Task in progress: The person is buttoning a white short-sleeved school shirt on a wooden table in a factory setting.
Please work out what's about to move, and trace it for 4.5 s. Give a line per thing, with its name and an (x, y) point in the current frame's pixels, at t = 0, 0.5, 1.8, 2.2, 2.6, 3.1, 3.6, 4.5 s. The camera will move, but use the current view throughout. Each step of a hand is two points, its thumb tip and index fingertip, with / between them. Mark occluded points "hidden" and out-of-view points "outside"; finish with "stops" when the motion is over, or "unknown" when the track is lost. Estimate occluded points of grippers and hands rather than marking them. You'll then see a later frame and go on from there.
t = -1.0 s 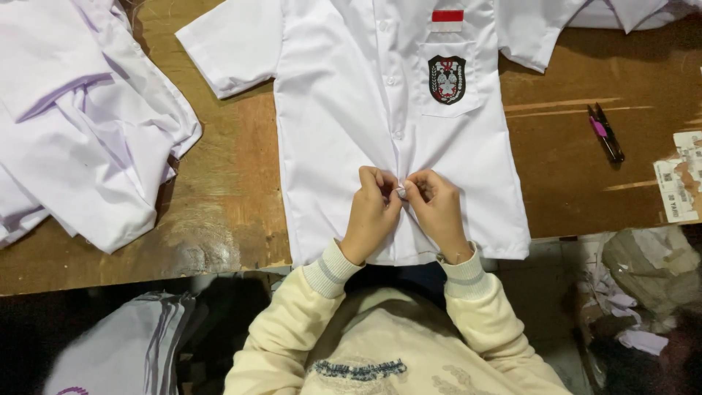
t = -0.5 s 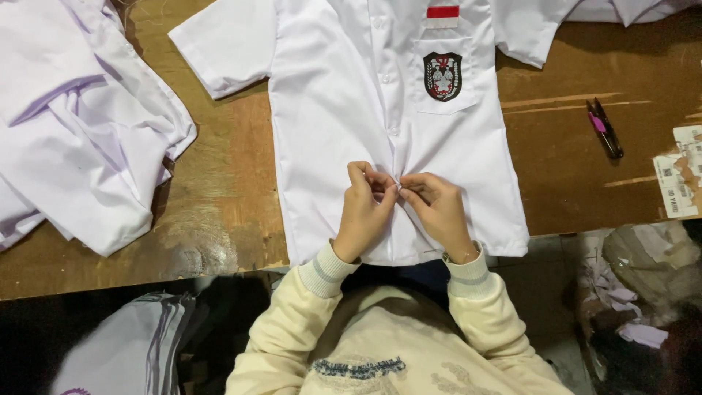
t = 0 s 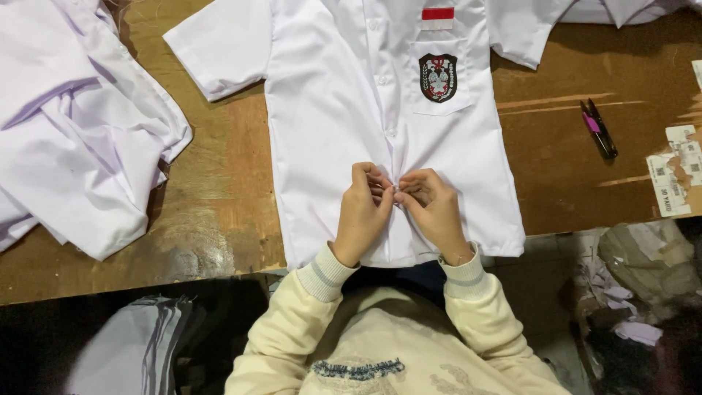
left hand: (390, 189)/(376, 175) (390, 192)/(382, 179) (373, 132)/(376, 99) (373, 130)/(379, 97) (377, 97)/(373, 66) (363, 71)/(367, 63) outside outside
right hand: (395, 194)/(403, 177) (398, 193)/(402, 187) (403, 259)/(397, 252) (399, 267)/(394, 243) (407, 258)/(400, 251) (398, 279)/(397, 253) (399, 268)/(394, 254) (392, 282)/(388, 255)

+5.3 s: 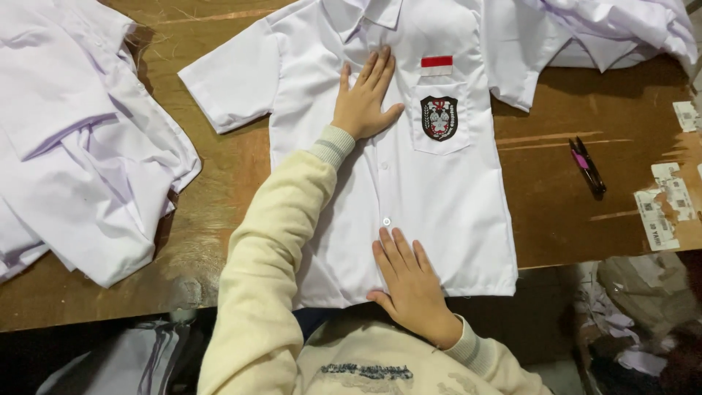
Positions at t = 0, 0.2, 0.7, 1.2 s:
left hand: (403, 105)/(393, 55) (405, 106)/(394, 57) (385, 79)/(385, 54) (402, 127)/(391, 86)
right hand: (363, 293)/(375, 243) (367, 313)/(374, 260) (396, 309)/(393, 271) (369, 289)/(379, 244)

